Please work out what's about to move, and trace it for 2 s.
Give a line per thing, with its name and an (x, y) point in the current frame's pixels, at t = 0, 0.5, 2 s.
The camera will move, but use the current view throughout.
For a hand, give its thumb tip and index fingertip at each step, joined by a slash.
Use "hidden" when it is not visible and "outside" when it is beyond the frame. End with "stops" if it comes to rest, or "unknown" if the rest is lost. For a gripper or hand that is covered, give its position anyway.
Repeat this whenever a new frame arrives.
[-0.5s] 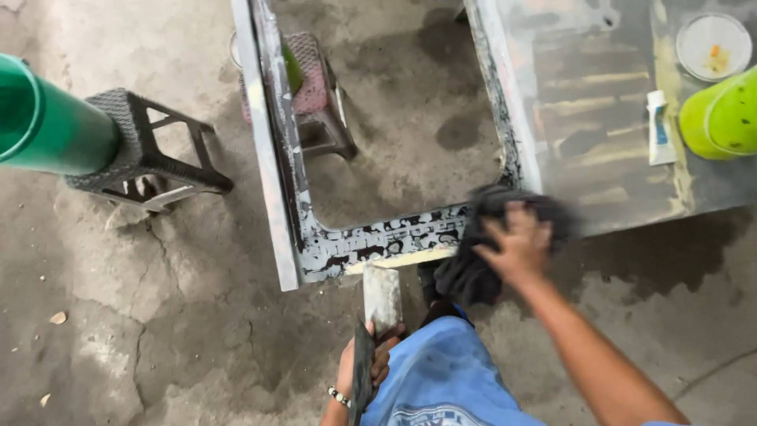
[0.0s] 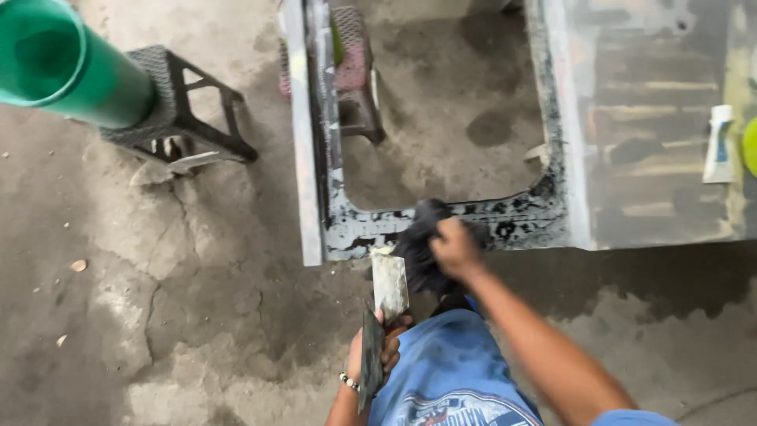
dark gray rag: (432, 246) (460, 216) (348, 260)
whitish sanding block with dark sandpaper: (386, 308) (344, 322) (314, 353)
left hand: (374, 311)/(404, 322) (339, 335)/(352, 334) (305, 358)/(324, 365)
right hand: (441, 240)/(447, 227) (450, 219)/(451, 208) (337, 289)/(326, 273)

